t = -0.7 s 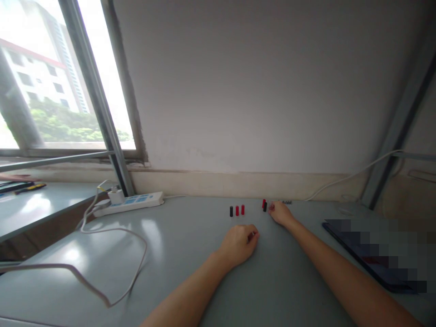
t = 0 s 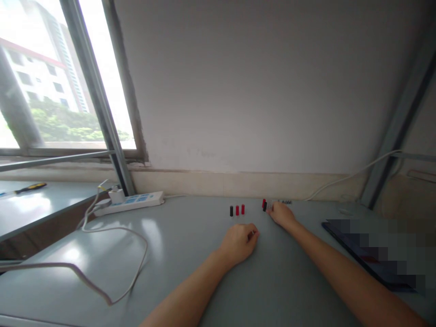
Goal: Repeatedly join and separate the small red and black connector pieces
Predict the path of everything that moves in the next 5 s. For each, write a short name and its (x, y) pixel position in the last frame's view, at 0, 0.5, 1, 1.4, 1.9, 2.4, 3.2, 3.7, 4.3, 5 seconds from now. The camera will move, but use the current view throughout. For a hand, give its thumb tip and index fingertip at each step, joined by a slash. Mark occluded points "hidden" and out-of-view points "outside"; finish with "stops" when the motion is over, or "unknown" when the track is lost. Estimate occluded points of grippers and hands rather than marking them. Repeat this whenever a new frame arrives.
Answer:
small red connector piece: (243, 210) (243, 210) (243, 212) (253, 226) (255, 220) (250, 218) (251, 224) (253, 223) (269, 211) (267, 210)
left hand: (256, 233)/(258, 237) (243, 225)/(245, 230) (243, 223)/(243, 222) (246, 224)/(248, 222) (252, 222)/(254, 220) (248, 216)/(249, 219) (248, 224)/(252, 224) (250, 224)/(254, 216) (251, 228)/(254, 226) (252, 228)/(255, 232)
right hand: (268, 210)/(272, 210) (245, 218)/(246, 216) (243, 218)/(244, 220) (258, 226)/(256, 229) (260, 221)/(258, 224) (256, 225)/(258, 224) (251, 224)/(252, 227) (255, 225)/(255, 228) (269, 214)/(269, 217) (266, 212)/(266, 215)

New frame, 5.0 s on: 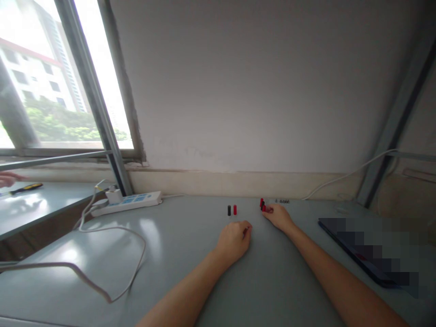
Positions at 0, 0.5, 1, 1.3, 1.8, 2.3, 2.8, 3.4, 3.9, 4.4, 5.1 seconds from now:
small red connector piece: (235, 211) (235, 211) (240, 212) (242, 212) (247, 213) (245, 212) (241, 212) (250, 222) (266, 213) stops
left hand: (250, 227)/(252, 231) (250, 228)/(252, 224) (240, 222)/(233, 199) (237, 216)/(235, 202) (240, 212)/(245, 211) (238, 210)/(242, 209) (236, 208)/(239, 209) (247, 216)/(250, 218) (253, 225)/(255, 229) stops
right hand: (264, 212)/(264, 214) (269, 213)/(267, 213) (267, 212)/(267, 213) (269, 214)/(270, 214) (253, 209)/(255, 221) (251, 212)/(249, 212) (257, 216)/(257, 218) (249, 225)/(252, 227) (267, 218)/(268, 220) (265, 216)/(265, 217) (271, 217)/(268, 219)

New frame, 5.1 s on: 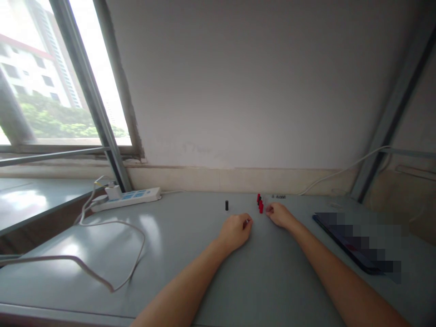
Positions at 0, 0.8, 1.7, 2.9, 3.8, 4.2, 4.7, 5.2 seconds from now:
small black connector piece: (227, 206) hidden (243, 211) (243, 212) (252, 216) (258, 212) (262, 213) (261, 215)
left hand: (250, 221)/(252, 225) (233, 211)/(234, 195) (237, 211)/(242, 207) (239, 206)/(242, 210) (251, 215)/(251, 215) (259, 213)/(259, 213) (264, 217)/(258, 212) (257, 214)/(260, 214)
right hand: (268, 212)/(264, 214) (265, 211)/(266, 214) (250, 207)/(252, 217) (250, 214)/(248, 213) (270, 214)/(271, 216) stops

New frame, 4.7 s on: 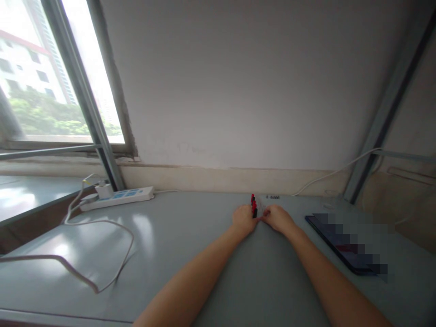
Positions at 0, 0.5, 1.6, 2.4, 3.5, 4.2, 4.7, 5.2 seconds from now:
small red connector piece: (255, 208) (255, 208) (255, 208) (255, 208) (255, 208) (255, 208) (255, 210) (247, 213)
small black connector piece: (255, 213) (253, 216) (243, 209) (238, 211) (217, 207) stops
left hand: (258, 217)/(252, 212) (251, 215)/(254, 215) (238, 209)/(239, 206) (244, 213)/(243, 213) (219, 211)/(217, 212) (240, 212)/(240, 202) (252, 216)/(255, 202) (244, 212)/(245, 213)
right hand: (262, 218)/(263, 218) (262, 217)/(263, 218) (254, 219)/(254, 218) (245, 215)/(245, 216) (248, 218)/(247, 220) (261, 225)/(258, 213) (258, 226)/(257, 213) (256, 223)/(257, 212)

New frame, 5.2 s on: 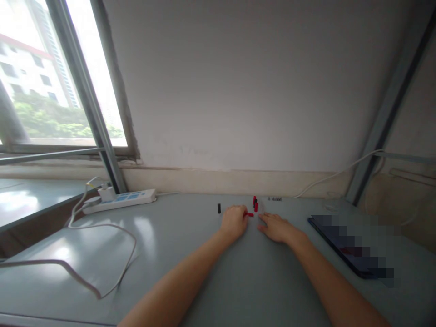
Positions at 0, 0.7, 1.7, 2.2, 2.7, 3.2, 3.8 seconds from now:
small red connector piece: (249, 215) (245, 218) (242, 213) (243, 216) (242, 209) (228, 208) (228, 208)
left hand: (246, 214)/(247, 215) (239, 220)/(240, 220) (238, 214)/(238, 215) (238, 213)/(239, 213) (229, 215)/(231, 217) (220, 213)/(216, 209) (222, 213)/(221, 213)
right hand: (259, 225)/(259, 214) (258, 226)/(258, 216) (256, 203)/(255, 206) (247, 219)/(248, 218) (241, 217)/(241, 215) (226, 214)/(228, 212) (224, 213)/(228, 213)

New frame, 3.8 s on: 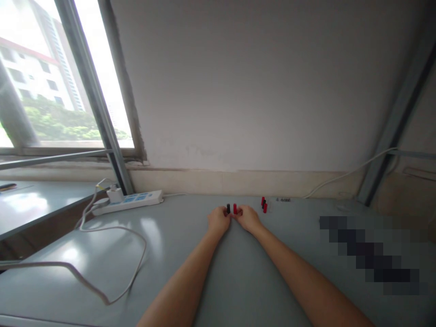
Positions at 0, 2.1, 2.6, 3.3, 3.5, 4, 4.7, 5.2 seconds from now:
small red connector piece: (265, 209) (265, 209) (265, 209) (265, 209) (264, 210) (260, 212) (248, 213) (250, 214)
left hand: (230, 214)/(228, 214) (227, 211)/(226, 211) (229, 217)/(226, 216) (260, 218)/(263, 201) (261, 213)/(264, 205) (255, 213)/(256, 213) (243, 215)/(243, 215) (245, 215)/(244, 215)
right hand: (231, 214)/(235, 214) (268, 215)/(266, 219) (270, 217)/(269, 219) (267, 223)/(267, 213) (267, 222)/(267, 213) (265, 221)/(265, 211) (266, 214)/(261, 211) (266, 205)/(265, 208)

